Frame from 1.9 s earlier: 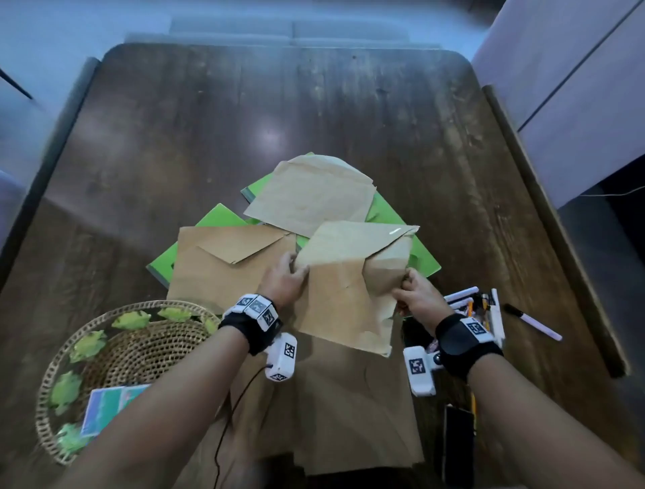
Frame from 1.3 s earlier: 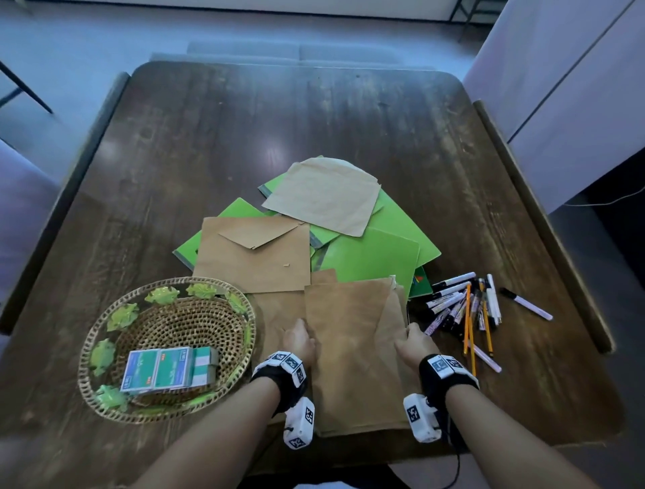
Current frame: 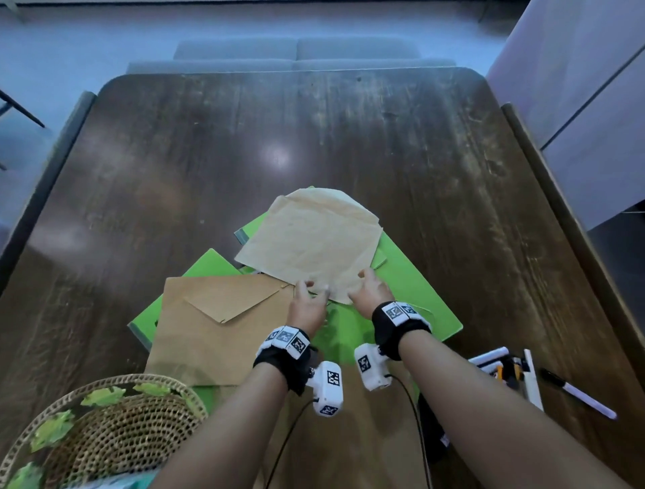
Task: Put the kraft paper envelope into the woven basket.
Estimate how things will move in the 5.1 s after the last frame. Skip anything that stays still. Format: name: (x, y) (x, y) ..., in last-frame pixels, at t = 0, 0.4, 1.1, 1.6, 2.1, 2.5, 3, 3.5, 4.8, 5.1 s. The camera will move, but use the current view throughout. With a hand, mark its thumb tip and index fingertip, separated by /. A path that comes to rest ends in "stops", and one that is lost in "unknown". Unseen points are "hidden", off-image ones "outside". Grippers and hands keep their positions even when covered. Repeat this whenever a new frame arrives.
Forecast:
pale kraft envelope with rounded flap: (313, 241) (327, 256) (297, 288) (332, 318) (310, 340) (323, 348) (351, 418) (359, 450) (381, 438) (381, 438)
left hand: (329, 285)/(316, 285) (304, 292)/(297, 276) (235, 343)/(231, 318) (250, 376)/(250, 343) (255, 382)/(247, 357) (268, 396)/(278, 369) (283, 439)/(274, 413) (293, 471)/(293, 456) (239, 364)/(225, 366) (243, 355)/(234, 366)
right hand: (354, 292)/(358, 277) (338, 320)/(341, 308) (363, 287)/(367, 281) (382, 343)/(373, 349) (380, 387)/(359, 346) (382, 380)/(377, 375) (401, 449)/(392, 429) (410, 471)/(424, 448) (251, 311)/(256, 295) (238, 299)/(249, 272)

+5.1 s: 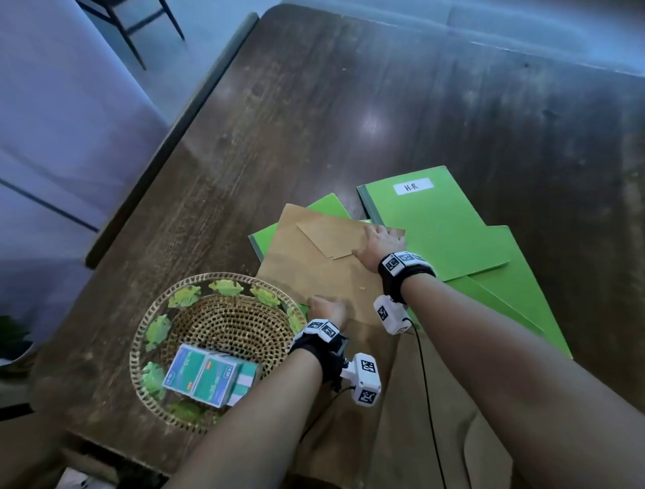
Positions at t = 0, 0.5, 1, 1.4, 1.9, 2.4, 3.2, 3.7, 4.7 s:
brown kraft envelope with pointed flap: (328, 264) (333, 260) (414, 253) (469, 388) (453, 461) (467, 461) stops
brown kraft envelope with torn flap: (343, 423) (343, 423) (343, 423) (343, 423) (343, 423) (343, 423) (378, 384) (405, 279) (483, 339)
left hand: (345, 300)/(329, 305) (326, 293)/(301, 299) (342, 267)/(332, 252) (400, 351)/(396, 351) (383, 411)/(380, 395) (396, 390)/(393, 374) (389, 290)/(390, 287) (380, 223)/(357, 185) (421, 283)/(410, 262)
right hand: (354, 249)/(368, 228) (384, 237)/(382, 227) (478, 267)/(479, 267) (511, 422)/(510, 423) (501, 472)/(519, 471) (515, 451)/(544, 438) (410, 316)/(413, 288) (447, 235)/(447, 232) (511, 336)/(512, 332)

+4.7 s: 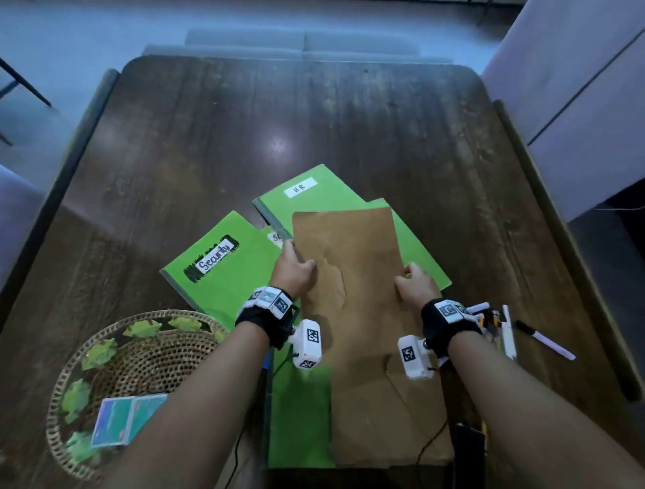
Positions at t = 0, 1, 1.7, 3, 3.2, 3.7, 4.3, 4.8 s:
brown kraft envelope with torn flap: (350, 282) (371, 360) (358, 266) (126, 318) (124, 334) (144, 321) (147, 317) (154, 313)
left hand: (314, 261)/(303, 247) (328, 334)/(320, 325) (304, 268)/(311, 255) (76, 322)/(77, 301) (79, 339)/(80, 320) (101, 335)/(104, 324) (86, 329)/(85, 320) (100, 330)/(99, 312)
right hand: (397, 280)/(400, 277) (408, 336)/(410, 325) (395, 275)/(395, 267) (193, 331)/(195, 315) (188, 346)/(188, 337) (194, 339)/(189, 335) (198, 330)/(201, 325) (205, 325)/(216, 312)

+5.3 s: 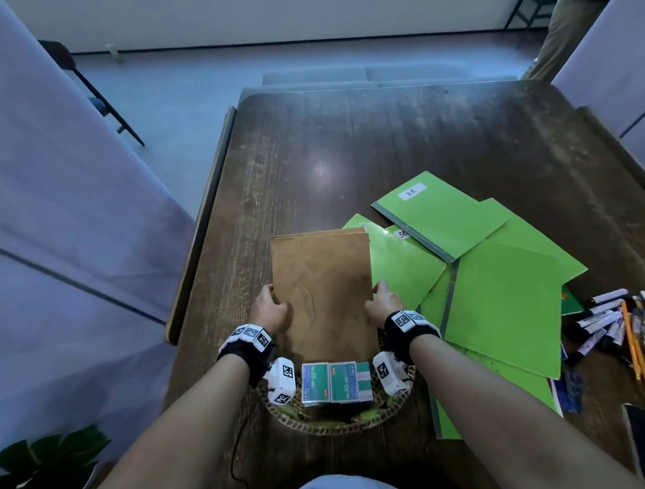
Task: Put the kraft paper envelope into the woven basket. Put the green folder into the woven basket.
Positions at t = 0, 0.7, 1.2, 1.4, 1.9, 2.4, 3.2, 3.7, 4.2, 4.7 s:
plain green folder: (506, 307) (506, 307) (506, 307) (506, 307) (506, 307) (508, 305) (517, 322) (417, 293) (345, 276) (327, 298)
left hand: (286, 303)/(276, 289) (297, 289)/(302, 285) (377, 304)/(380, 307) (417, 304)/(417, 310) (506, 309)/(494, 305) (471, 289)/(446, 280) (476, 302)/(463, 298) (372, 298)/(368, 290) (293, 282)/(293, 272) (279, 305)/(267, 293)
right hand: (371, 303)/(376, 293) (376, 300)/(383, 292) (427, 297)/(420, 298) (463, 297)/(456, 300) (542, 299)/(539, 301) (555, 293)/(565, 273) (575, 294)/(573, 283) (478, 283)/(477, 247) (399, 276)/(396, 267) (376, 296)/(375, 288)

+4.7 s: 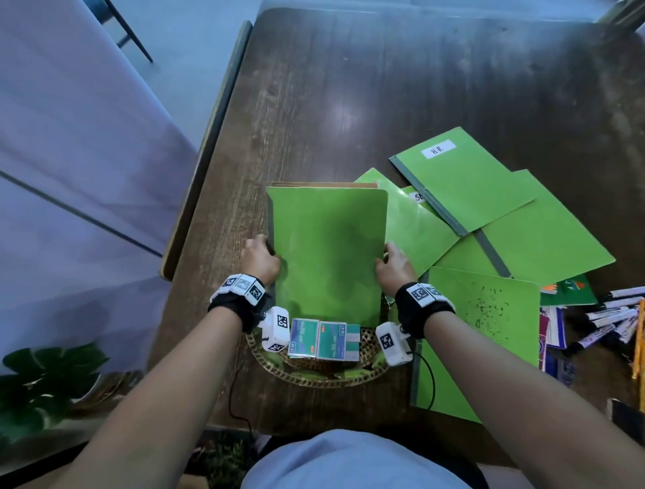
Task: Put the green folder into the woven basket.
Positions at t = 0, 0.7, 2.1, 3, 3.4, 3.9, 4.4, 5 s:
plain green folder: (328, 255) (326, 255) (303, 237) (303, 237) hidden hidden hidden hidden
green folder with black speckles: (478, 338) (478, 338) (495, 344) (386, 231) (335, 250) (326, 254) (331, 260) (328, 260)
left hand: (276, 256)/(265, 242) (333, 246)/(329, 236) (451, 296)/(441, 289) (336, 230)/(323, 207) (288, 245)/(276, 232) (283, 258)/(267, 237) (282, 261)/(273, 237) (317, 246)/(310, 220)
right hand: (378, 260)/(379, 252) (388, 254)/(402, 245) (546, 313)/(555, 318) (443, 247)/(446, 225) (383, 261)/(381, 251) (380, 267)/(385, 243) (386, 277)/(388, 260) (382, 263)/(392, 250)

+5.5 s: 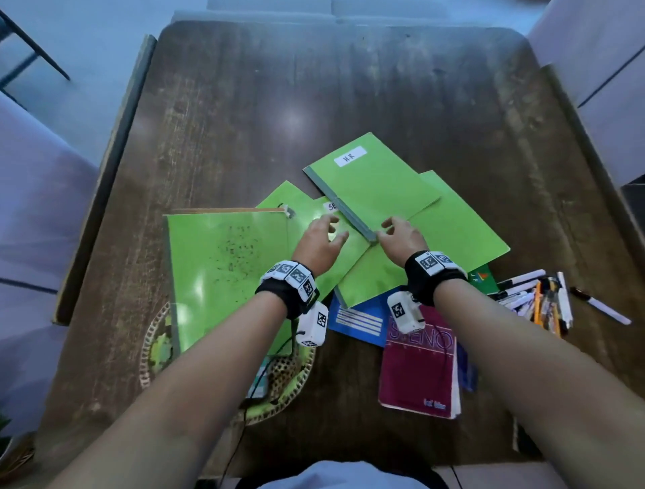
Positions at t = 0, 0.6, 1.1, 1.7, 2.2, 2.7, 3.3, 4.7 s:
green folder labeled H.R: (372, 184) (372, 178) (374, 175) (375, 200) (378, 191) (301, 225) (235, 281) (229, 282)
left hand: (347, 231)/(339, 220) (359, 203)/(339, 202) (341, 212)/(337, 199) (340, 217)/(338, 216) (321, 203)/(323, 198) (232, 219)/(234, 209) (172, 275)/(171, 269) (347, 246)/(336, 236)
right hand: (378, 231)/(383, 226) (402, 191)/(414, 181) (404, 196)/(417, 188) (414, 193)/(424, 190) (429, 214)/(432, 201) (361, 215)/(366, 204) (287, 278)/(292, 273) (377, 242)/(377, 245)

